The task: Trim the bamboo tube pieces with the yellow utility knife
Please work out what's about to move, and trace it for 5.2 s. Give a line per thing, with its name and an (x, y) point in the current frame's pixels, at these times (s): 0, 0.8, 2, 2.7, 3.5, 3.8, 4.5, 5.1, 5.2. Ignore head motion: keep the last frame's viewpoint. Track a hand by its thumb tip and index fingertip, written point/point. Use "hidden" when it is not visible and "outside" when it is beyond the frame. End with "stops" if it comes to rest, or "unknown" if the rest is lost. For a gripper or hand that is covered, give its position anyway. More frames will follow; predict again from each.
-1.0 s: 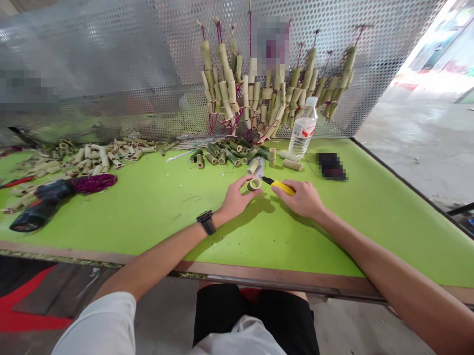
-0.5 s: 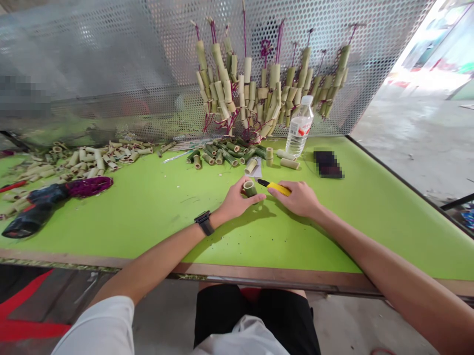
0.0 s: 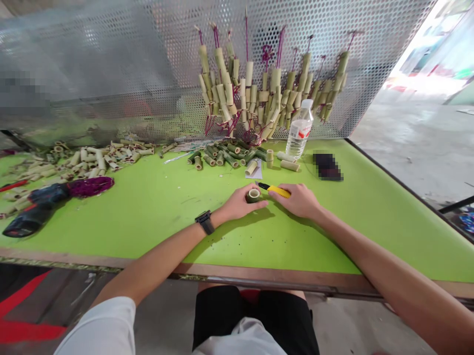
yellow utility knife: (276, 190) (276, 191) (276, 191) (276, 190) (273, 197) (278, 187) (273, 197) (299, 170) (287, 172)
short green bamboo tube: (253, 196) (250, 193) (249, 194) (247, 183) (251, 186) (249, 186) (251, 187) (258, 198) (253, 188)
left hand: (269, 203)/(259, 197) (265, 193)/(258, 198) (260, 186)/(255, 198) (250, 184)/(248, 179) (269, 197)/(259, 189) (267, 191)/(257, 189) (263, 197)/(257, 190) (268, 207)/(261, 199) (267, 202)/(259, 194)
right hand: (268, 190)/(281, 201) (266, 191)/(281, 202) (266, 191)/(278, 201) (268, 191)/(275, 198) (264, 198)/(272, 206) (269, 187)/(278, 196) (265, 197)/(275, 207) (284, 169)/(289, 178) (281, 171)/(286, 180)

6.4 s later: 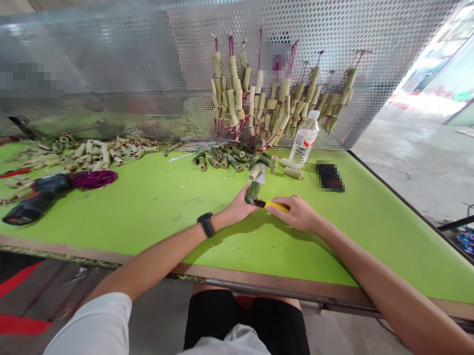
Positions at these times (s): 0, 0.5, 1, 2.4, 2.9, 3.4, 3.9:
yellow utility knife: (273, 206) (279, 202) (276, 207) (275, 206) (280, 198) (274, 205) (294, 183)
short green bamboo tube: (253, 192) (254, 193) (255, 194) (254, 194) (253, 192) (253, 192) (259, 201)
left hand: (266, 207)/(257, 193) (273, 208)/(263, 196) (267, 206)/(262, 196) (263, 204)/(259, 195) (261, 203)/(257, 197) (264, 205)/(260, 195) (265, 211)/(263, 201)
right hand: (265, 206)/(278, 217) (270, 202)/(284, 212) (267, 207)/(282, 217) (266, 207)/(280, 217) (272, 198)/(283, 208) (266, 206)/(280, 216) (283, 183)/(289, 195)

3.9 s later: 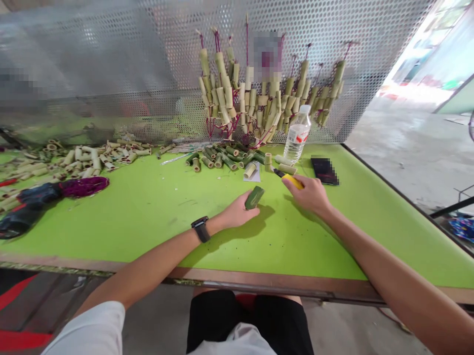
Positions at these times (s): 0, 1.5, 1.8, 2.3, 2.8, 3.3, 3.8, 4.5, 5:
yellow utility knife: (289, 178) (270, 199) (270, 202) (280, 184) (271, 199) (273, 199) (277, 188) (273, 197) (288, 181)
short green bamboo tube: (254, 198) (248, 189) (248, 190) (254, 196) (249, 190) (250, 191) (250, 190) (249, 191) (252, 195)
left hand: (261, 208)/(258, 198) (260, 200)/(253, 194) (258, 200)/(254, 191) (262, 206)/(261, 194) (262, 201)/(255, 195) (260, 204)/(257, 197) (263, 199)/(255, 196) (259, 198)/(256, 196) (263, 200)/(257, 199)
right hand: (277, 179)/(285, 190) (262, 200)/(275, 210) (260, 203)/(274, 212) (272, 184)/(278, 195) (262, 199)/(277, 210) (264, 196)/(279, 207) (268, 188)/(280, 200) (265, 197)/(277, 207) (279, 179)/(286, 190)

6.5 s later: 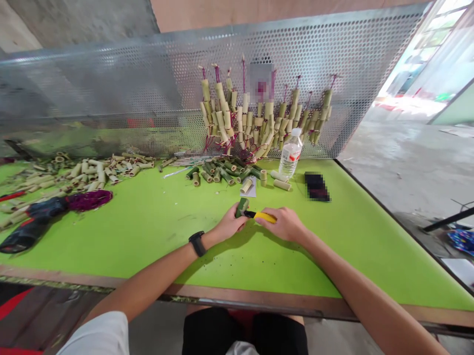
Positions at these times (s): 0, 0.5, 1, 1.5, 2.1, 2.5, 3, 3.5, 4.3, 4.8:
yellow utility knife: (261, 217) (290, 193) (263, 218) (265, 214) (263, 216) (264, 213) (266, 214) (265, 212) (269, 209) (271, 206)
short green bamboo tube: (242, 207) (251, 218) (243, 210) (245, 207) (243, 208) (244, 208) (245, 208) (243, 207) (242, 207) (247, 211)
right hand: (255, 219)/(262, 225) (278, 192)/(282, 199) (256, 218)/(264, 228) (262, 207)/(269, 218) (256, 216)/(263, 225) (259, 208)/(267, 218) (259, 215)/(264, 220) (260, 209)/(266, 216) (261, 210)/(271, 219) (264, 207)/(270, 215)

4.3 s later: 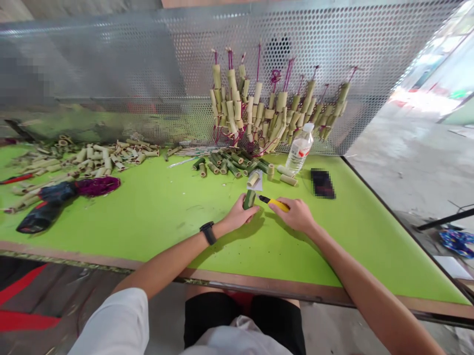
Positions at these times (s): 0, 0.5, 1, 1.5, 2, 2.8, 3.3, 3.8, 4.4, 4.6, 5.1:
yellow utility knife: (276, 203) (277, 200) (269, 214) (270, 213) (270, 211) (288, 188) (269, 212) (274, 201) (269, 213) (272, 211) (281, 197)
short green bamboo tube: (249, 199) (253, 203) (252, 203) (253, 203) (251, 202) (258, 212) (251, 202) stops
left hand: (261, 207)/(255, 200) (263, 212)/(258, 202) (263, 214)/(258, 203) (260, 215)/(259, 209) (264, 212)/(259, 206) (260, 220)/(256, 216) (258, 213)/(253, 210) stops
right hand: (268, 203)/(276, 212) (271, 201)/(275, 208) (263, 214)/(273, 224) (267, 208)/(274, 216) (264, 212)/(271, 219) (278, 190)/(281, 202) (263, 214)/(271, 223) (268, 200)/(276, 211) (262, 214)/(271, 223) (264, 212)/(274, 223) (274, 197)/(280, 208)

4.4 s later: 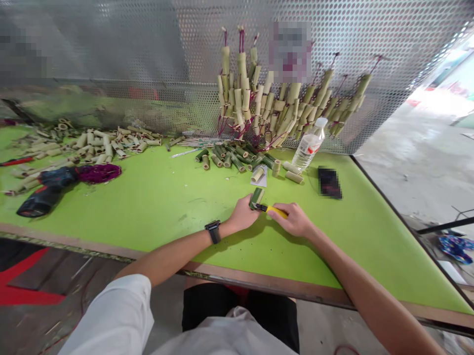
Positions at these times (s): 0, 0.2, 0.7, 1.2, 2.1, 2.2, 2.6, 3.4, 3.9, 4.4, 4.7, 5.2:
yellow utility knife: (273, 210) (276, 209) (287, 195) (275, 211) (285, 197) (281, 200) (277, 206) (286, 197) (281, 202) (275, 212) (274, 213) (297, 191)
right hand: (267, 210)/(274, 221) (268, 209)/(277, 220) (279, 194)/(284, 206) (266, 211)/(276, 221) (279, 194)/(285, 207) (274, 197)/(281, 209) (271, 204)/(274, 212) (279, 195)/(283, 206) (274, 201)/(278, 208) (267, 212)/(277, 221) (267, 213)/(277, 223) (286, 191)/(290, 203)

